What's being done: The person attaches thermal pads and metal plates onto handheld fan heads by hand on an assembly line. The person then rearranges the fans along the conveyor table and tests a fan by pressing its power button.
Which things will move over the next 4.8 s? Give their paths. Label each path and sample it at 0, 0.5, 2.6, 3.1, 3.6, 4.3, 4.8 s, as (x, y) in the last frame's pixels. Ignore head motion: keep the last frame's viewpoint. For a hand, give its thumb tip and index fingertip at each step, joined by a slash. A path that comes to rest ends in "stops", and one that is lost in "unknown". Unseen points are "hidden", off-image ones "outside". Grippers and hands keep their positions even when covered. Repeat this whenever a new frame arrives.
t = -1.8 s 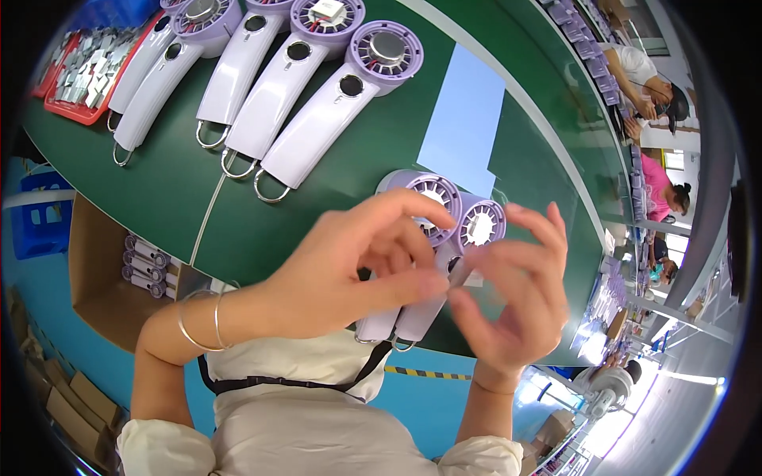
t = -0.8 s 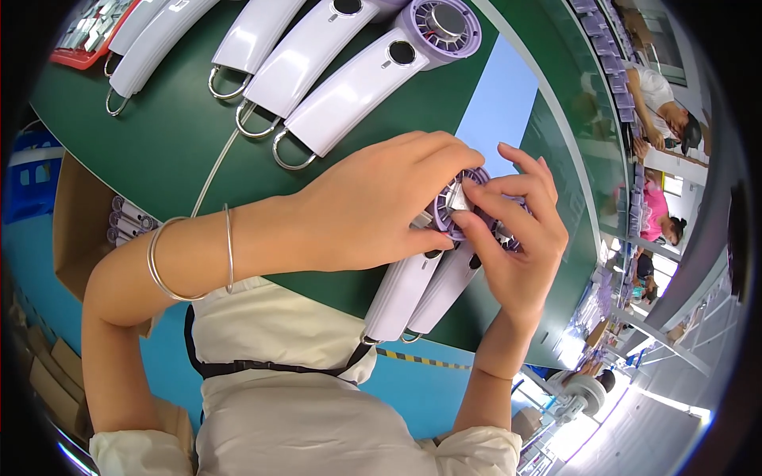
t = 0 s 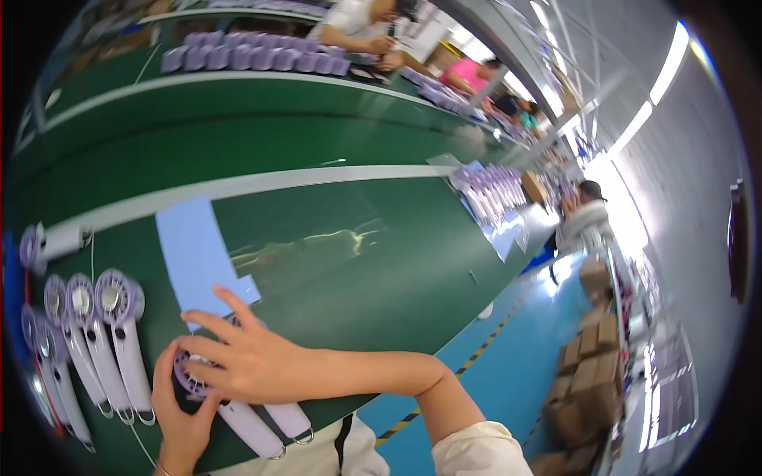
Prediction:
lilac handheld fan: (276, 405) (274, 384) (267, 376) (266, 375) (266, 375) (267, 374) (271, 379)
left hand: (216, 395)/(173, 346) outside/(96, 463) unknown
right hand: (218, 392)/(196, 368) (246, 373)/(236, 307) (251, 348)/(244, 298) stops

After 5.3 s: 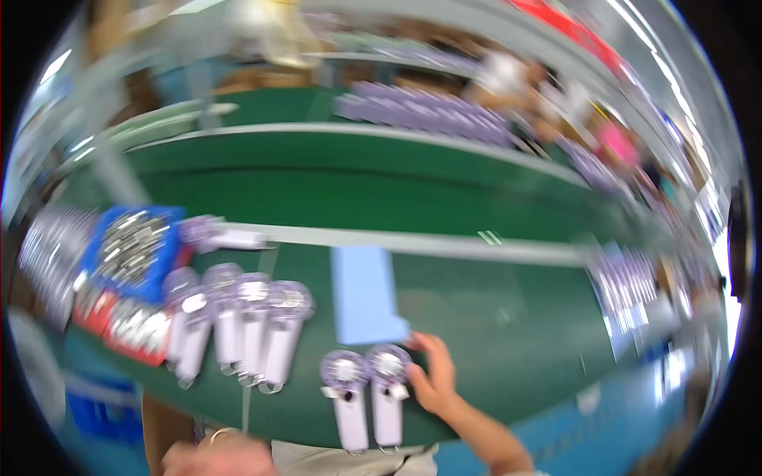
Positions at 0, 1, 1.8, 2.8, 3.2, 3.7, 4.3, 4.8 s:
left hand: outside outside (290, 406)/(283, 406) (273, 415)/(270, 406) (271, 463)/(268, 466) outside (404, 443)/(420, 426) (394, 446)/(399, 422)
right hand: (411, 366)/(417, 336) (487, 382)/(494, 363) (385, 375)/(391, 365) (404, 424)/(408, 415) (406, 447)/(406, 437) (447, 407)/(442, 397) (416, 330)/(418, 312) (419, 336)/(422, 321)

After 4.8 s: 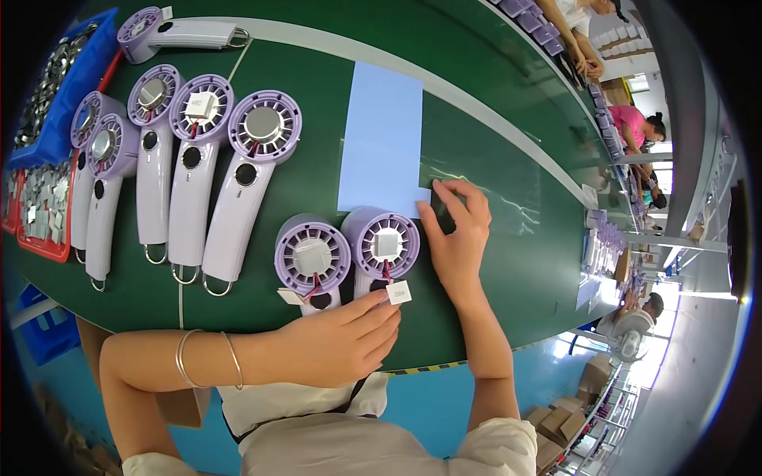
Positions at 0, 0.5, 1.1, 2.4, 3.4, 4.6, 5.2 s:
lilac handheld fan: (319, 297) (328, 294) (333, 296) (337, 299) (336, 299) (341, 289) (349, 288)
lilac handheld fan: (379, 284) (383, 281) (384, 283) (387, 283) (384, 283) (387, 282) (400, 260)
small blue thermal pad: (424, 196) (424, 198) (438, 212) (383, 242) stops
right hand: (423, 207)/(433, 189) (429, 202)/(435, 195) (455, 210)/(456, 205) (410, 242)/(446, 242) (404, 242)/(430, 257) (437, 212)/(444, 207) (358, 284)/(372, 262)

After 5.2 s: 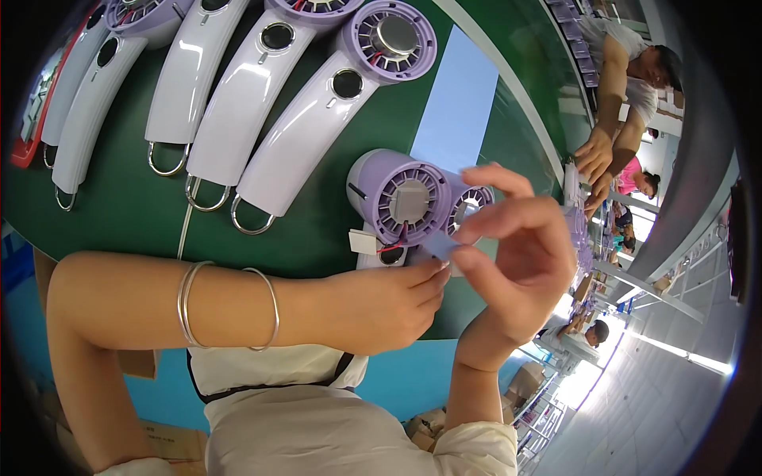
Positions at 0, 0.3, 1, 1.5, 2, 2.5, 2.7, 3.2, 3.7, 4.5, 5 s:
lilac handheld fan: (388, 250) (389, 251) (391, 252) (390, 252) (389, 251) (387, 251) (385, 247) (368, 237) (382, 239) (406, 265) (406, 265)
lilac handheld fan: (452, 232) (465, 227) (441, 251) (440, 251) (437, 250) (437, 250) (436, 247) (413, 221) (425, 246) (442, 257) (442, 257)
small blue thermal pad: (439, 245) (405, 217) (414, 207) (411, 209) (406, 214) (409, 203) (407, 197) (384, 196) (403, 199) stops
lilac handheld fan: hidden hidden hidden hidden hidden hidden hidden hidden (583, 159) (544, 131) (545, 161)
lilac handheld fan: hidden hidden hidden hidden hidden hidden hidden hidden (591, 171) (556, 134) (560, 165)
left hand: (401, 321)/(415, 297) (401, 320)/(414, 298) (408, 322)/(423, 296) (409, 321)/(424, 295) (406, 321)/(419, 295) (407, 320)/(421, 292) (404, 317)/(422, 291) (381, 322)/(398, 295) (371, 313)/(401, 292) (415, 326)/(441, 299) (457, 232)/(471, 179)
right hand: (451, 252)/(481, 233) (419, 222)/(440, 196) (430, 209)/(464, 192) (433, 211)/(471, 195) (427, 215)/(457, 206) (429, 198)/(461, 196) (426, 203)/(465, 190) (396, 202)/(420, 191) (547, 132)/(573, 121) (521, 118)/(543, 100) (533, 123)/(550, 130)

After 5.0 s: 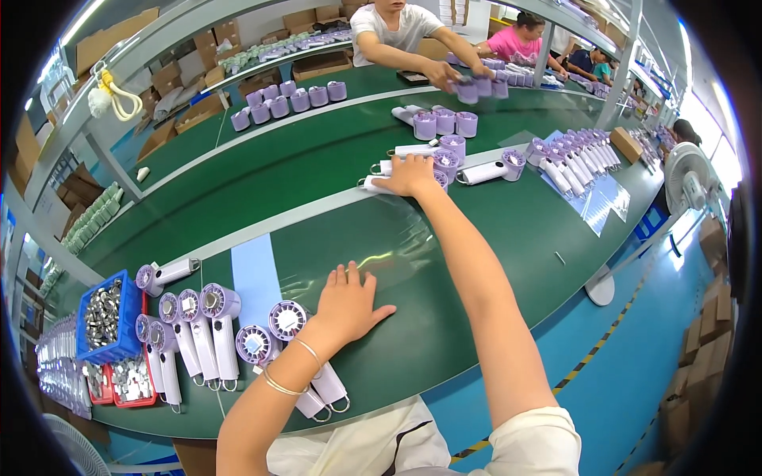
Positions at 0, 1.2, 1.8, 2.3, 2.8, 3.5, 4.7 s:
lilac handheld fan: (407, 183) (519, 271) (551, 238) (556, 197) (554, 182) hidden hidden
lilac handheld fan: (423, 164) (510, 236) (526, 217) (534, 203) (539, 186) hidden hidden
lilac handheld fan: (492, 170) (492, 170) (492, 170) (492, 170) (494, 169) (524, 182) (524, 187)
lilac handheld fan: (431, 150) (431, 150) (431, 150) (431, 150) (431, 150) (431, 150) (505, 222)
left hand: (390, 309)/(364, 274) (393, 426)/(396, 410) (344, 454)/(352, 447) (225, 429)/(219, 420) (227, 425)/(223, 416) (232, 435)/(227, 424) (239, 433)/(233, 420)
right hand: (372, 182)/(397, 158) (506, 259)/(501, 240) (525, 251)/(545, 221) (528, 210)/(544, 181) (500, 179)/(519, 161) (537, 200)/(541, 180) (507, 202)/(491, 192)

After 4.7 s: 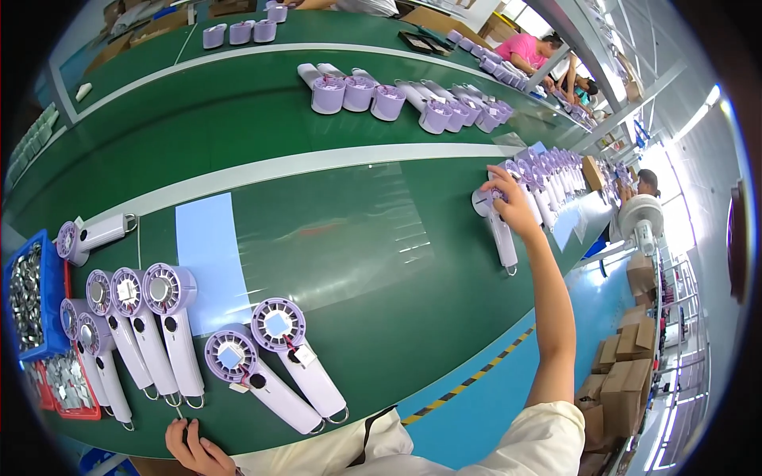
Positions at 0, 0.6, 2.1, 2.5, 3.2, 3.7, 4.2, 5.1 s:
lilac handheld fan: (498, 226) (495, 190) (495, 190) (495, 190) hidden hidden hidden hidden
lilac handheld fan: (380, 96) (380, 96) (414, 179) (450, 215) (484, 208) stops
lilac handheld fan: (350, 88) (350, 88) (415, 158) (428, 174) (451, 157) stops
lilac handheld fan: (323, 90) (323, 90) (323, 90) (323, 90) (323, 90) (318, 118) (296, 122) (385, 170)
lilac handheld fan: (425, 108) (425, 108) (425, 108) (425, 108) (351, 100) (351, 105) (335, 105) (371, 189)
right hand: (498, 205)/(485, 190) (391, 117)/(401, 99) (423, 194)/(399, 145) (447, 207)/(421, 194) (359, 123)/(364, 106) (299, 106)/(304, 94) (284, 118)/(316, 78) (392, 194)/(358, 149)

